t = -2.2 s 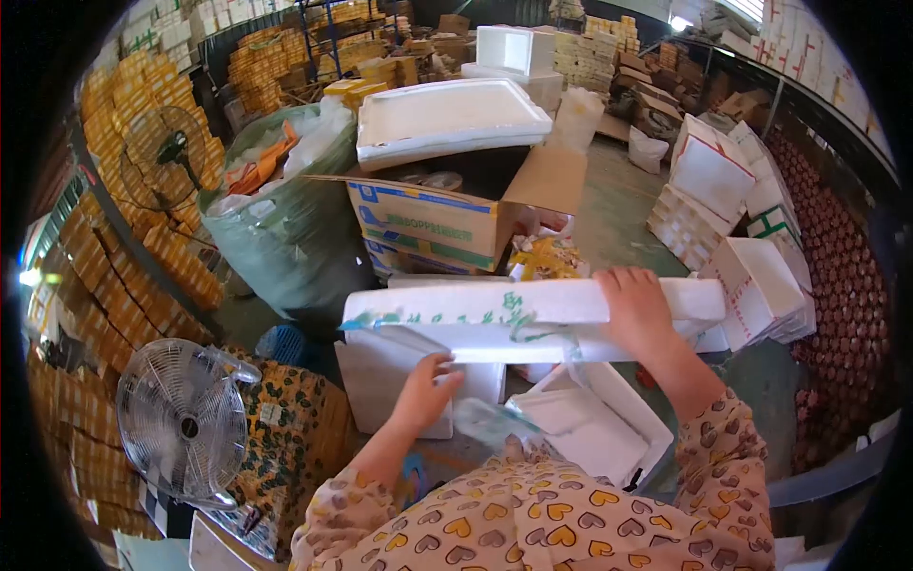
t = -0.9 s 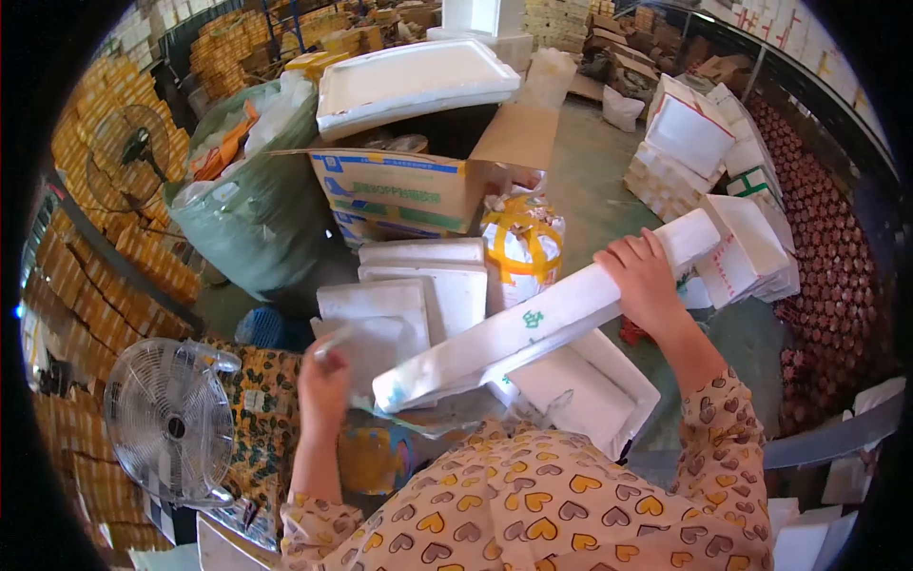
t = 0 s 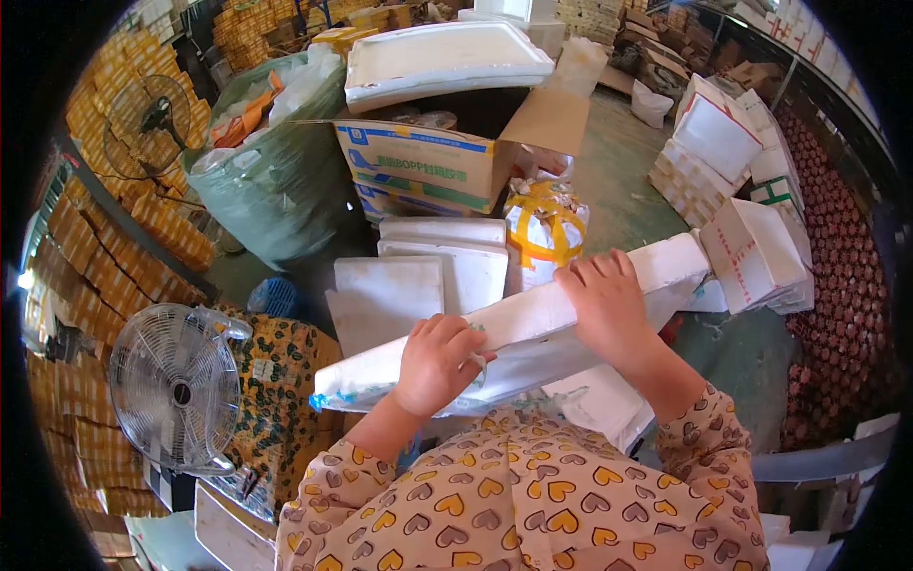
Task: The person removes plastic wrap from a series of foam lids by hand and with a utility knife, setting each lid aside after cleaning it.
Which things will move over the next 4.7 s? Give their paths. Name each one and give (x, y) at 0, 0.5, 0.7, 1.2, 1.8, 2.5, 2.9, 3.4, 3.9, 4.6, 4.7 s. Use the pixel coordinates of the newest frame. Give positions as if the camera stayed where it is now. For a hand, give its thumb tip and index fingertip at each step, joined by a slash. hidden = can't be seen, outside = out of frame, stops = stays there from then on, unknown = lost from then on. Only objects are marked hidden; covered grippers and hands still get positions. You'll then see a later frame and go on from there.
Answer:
large white foam lid: (516, 331) (495, 334) (491, 343) (495, 363) (579, 286) (562, 280) (577, 270) (566, 280) (563, 303) (545, 277) (557, 281)
clear plastic wrap with green print: (464, 357) (441, 342) (404, 366) (385, 357) (441, 362) (388, 363) (379, 365) (412, 334) (430, 344) (433, 329) (445, 329)
left hand: (482, 359)/(480, 341) (433, 329)/(429, 330) (382, 331)/(374, 328) (310, 345)/(305, 352) (340, 342)/(321, 307) (277, 325)/(276, 316) (350, 351)/(316, 306) (380, 314)/(385, 285) (411, 345)/(411, 322) (412, 300)/(426, 301) (430, 302)/(442, 299)
right hand: (583, 296)/(567, 276) (574, 300)/(561, 282) (582, 301)/(571, 285) (636, 300)/(634, 285) (689, 281)/(688, 257) (698, 317)/(703, 288) (705, 334)/(709, 303) (683, 328)/(687, 298) (676, 335)/(680, 302) (599, 311)/(606, 265) (551, 307)/(569, 271)

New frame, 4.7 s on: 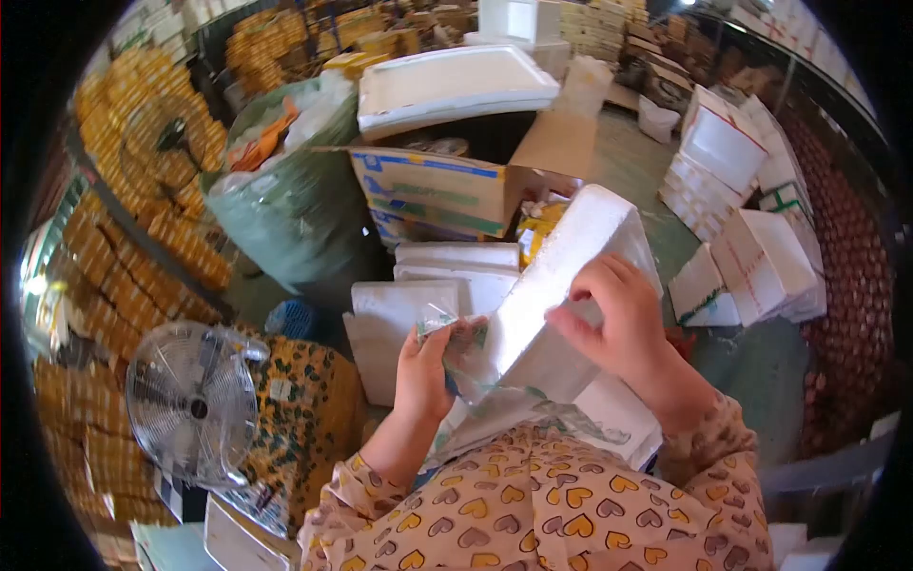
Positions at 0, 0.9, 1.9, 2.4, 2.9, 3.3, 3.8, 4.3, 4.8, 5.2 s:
large white foam lid: (564, 303) (663, 280) (645, 264) (649, 270) (766, 267) (750, 302) (678, 294) (716, 276) (739, 283) (722, 286)
clear plastic wrap with green print: (459, 350) (574, 310) (549, 281) (553, 301) (482, 305) (419, 281) (487, 264) (444, 304) (506, 318) (594, 359)
left hand: (445, 324)/(456, 322) (526, 258)/(534, 260) (542, 365)/(580, 318) (543, 372)/(558, 365) (433, 289)/(435, 286) (446, 258)/(437, 255) (492, 240)/(500, 242) (429, 258)/(432, 257) (506, 295)/(510, 275) (577, 370)/(583, 335)
right hand: (557, 327)/(573, 293) (686, 291)/(684, 277) (739, 309)/(756, 324) (716, 321)/(752, 342) (844, 409)/(855, 405) (842, 448)/(851, 433) (812, 451)/(814, 416) (821, 458)/(824, 422) (750, 344)/(796, 336) (682, 362)/(718, 323)

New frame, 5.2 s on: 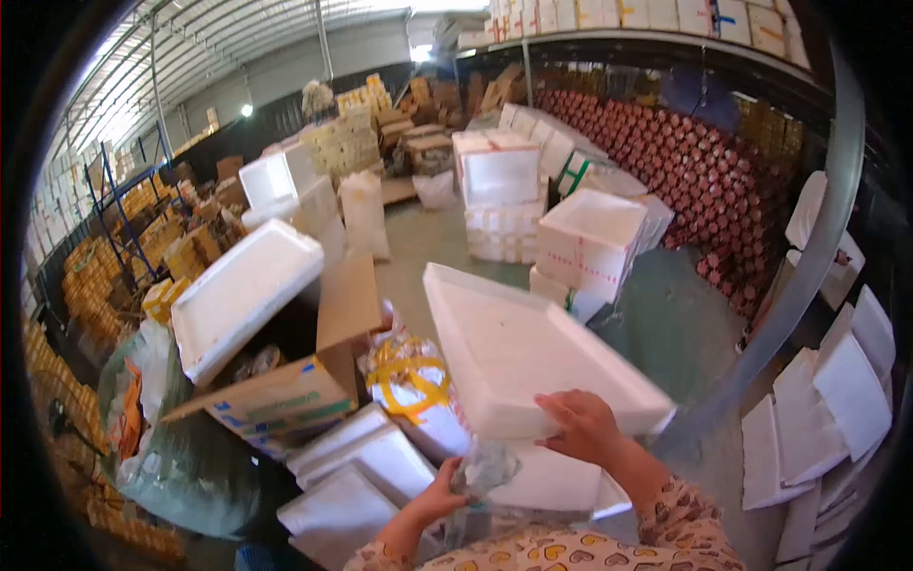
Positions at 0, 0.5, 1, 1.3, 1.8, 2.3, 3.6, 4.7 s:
large white foam lid: (531, 357) (531, 388) (573, 282) (565, 344) (602, 358) (483, 414) (477, 343) (375, 547)
clear plastic wrap with green print: (482, 474) (491, 516) (526, 511) (524, 506) (508, 516) (527, 487) (475, 532) (376, 554)
left hand: (474, 494)/(460, 462) (457, 515)/(423, 471) (475, 513)/(461, 482) (471, 507)/(469, 485) (459, 509)/(463, 492) (476, 474)/(459, 445) (445, 553)/(446, 544) (349, 558)/(355, 555)
right hand: (544, 439)/(546, 394) (582, 443)/(567, 403) (694, 340)/(707, 310) (718, 353)/(698, 338) (708, 353)/(696, 348) (588, 418)/(583, 405) (581, 387)/(584, 344) (354, 516)/(338, 493)

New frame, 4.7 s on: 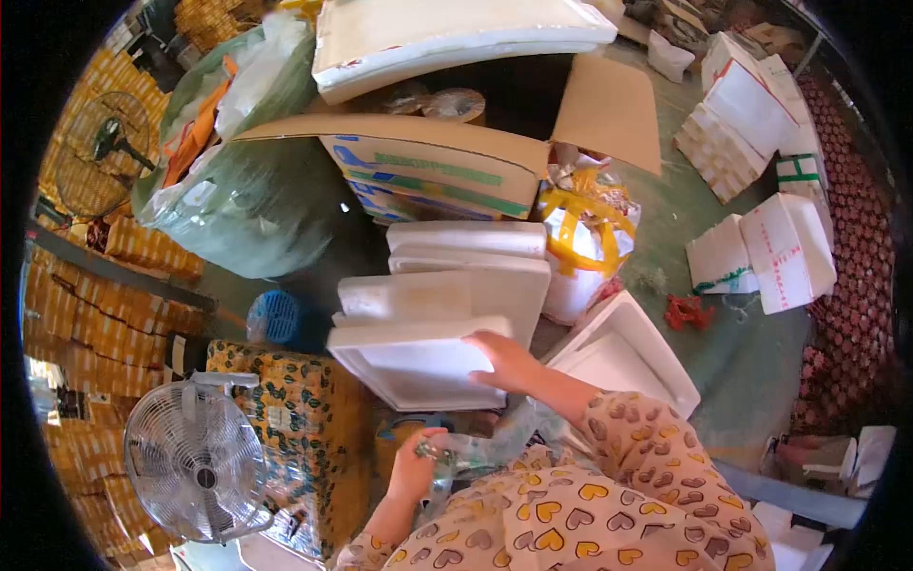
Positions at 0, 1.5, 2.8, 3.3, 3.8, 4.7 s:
large white foam lid: (421, 364) (409, 342) stops
clear plastic wrap with green print: (478, 450) (513, 330) (547, 396) (584, 419) (593, 412) (658, 288)
white foam lid with taped edges: (616, 374) (616, 374) (616, 374) (616, 374) (616, 374) (601, 409)
left hand: (440, 441)/(446, 435) (520, 373)/(534, 355) (534, 457)/(530, 434) (571, 460)/(567, 433) (610, 423)/(605, 394) (535, 429)/(531, 428)
right hand: (473, 380)/(468, 338) (588, 505)/(572, 476) (559, 472)/(553, 434) (606, 440)/(615, 431) (623, 432)/(631, 418) (585, 445)/(589, 442)

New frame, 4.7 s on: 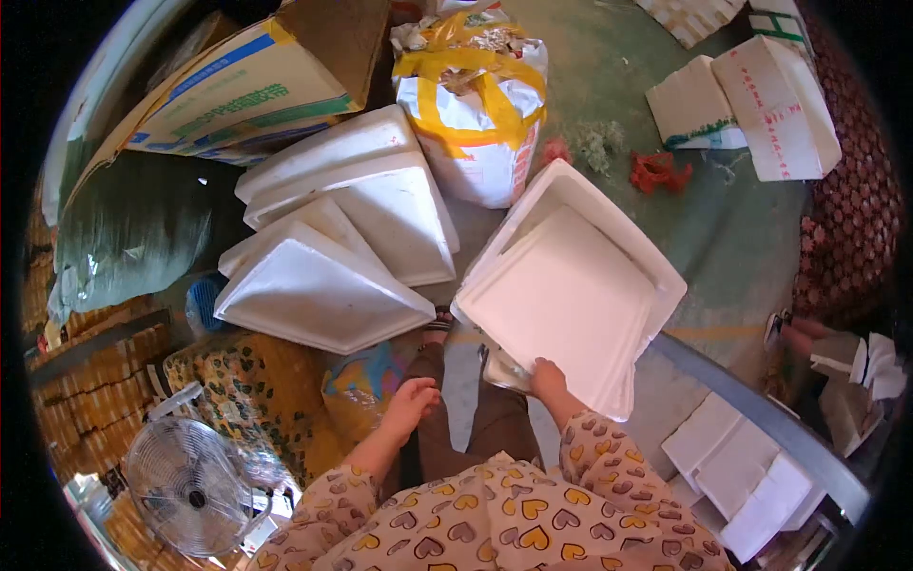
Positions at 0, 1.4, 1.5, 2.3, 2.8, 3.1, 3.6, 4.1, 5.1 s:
white foam lid with taped edges: (561, 307) (573, 410) (495, 512) (583, 346) (504, 350) (489, 452) (571, 498) (412, 488) (422, 408)
clear plastic wrap with green print: hidden (605, 507) (580, 512) (562, 482) (516, 420) (494, 489) (596, 540) (412, 493) (610, 367)
left hand: (433, 391)/(434, 384) (221, 532)/(191, 455) (219, 559)/(190, 520) outside outside (439, 492)/(447, 487) (451, 476)/(449, 417) (259, 402)/(248, 366) (340, 436)/(306, 422)
right hand: (529, 375)/(535, 369) outside outside (616, 425)/(648, 437) (510, 404)/(492, 369) (486, 475)/(482, 474) (511, 533)/(499, 532) outside (527, 459)/(551, 462)

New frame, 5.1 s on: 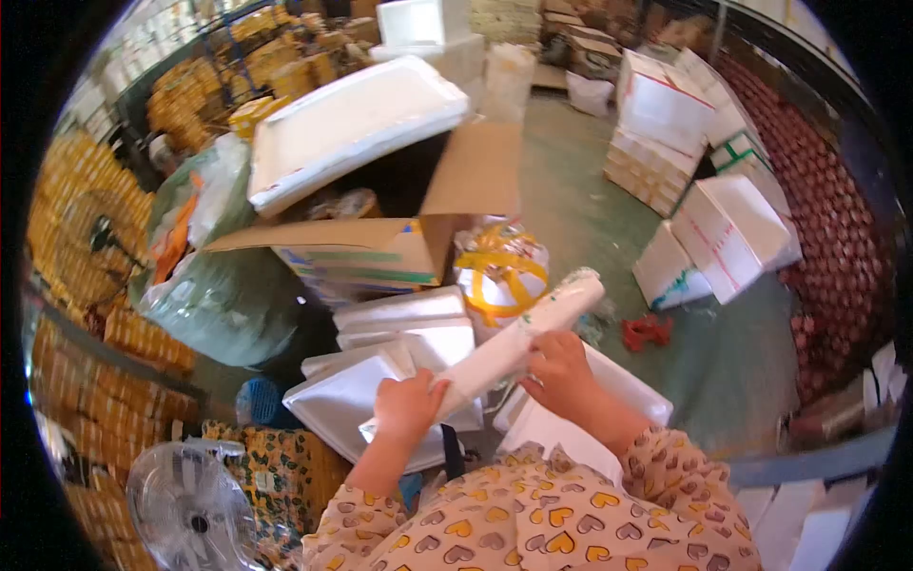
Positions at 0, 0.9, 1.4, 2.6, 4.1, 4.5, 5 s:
white foam lid with taped edges: (488, 360) (479, 367) (493, 399) (416, 407) (452, 330) (421, 375) (425, 364)
clear plastic wrap with green print: (542, 325) (525, 323) (547, 348) (504, 361) (489, 341) (469, 379) (452, 415)
left hand: (447, 383)/(425, 387) (430, 407)/(421, 415) (468, 429)/(444, 426) (413, 427)/(379, 391) (335, 442)/(283, 396) (343, 440)/(300, 406) (379, 466)/(331, 436)
right hand: (527, 381)/(533, 365) (572, 304)/(563, 314) (513, 380)/(533, 367) (539, 362)/(542, 359) (571, 310)/(565, 321) (537, 337)/(537, 316) (454, 369)/(462, 363)

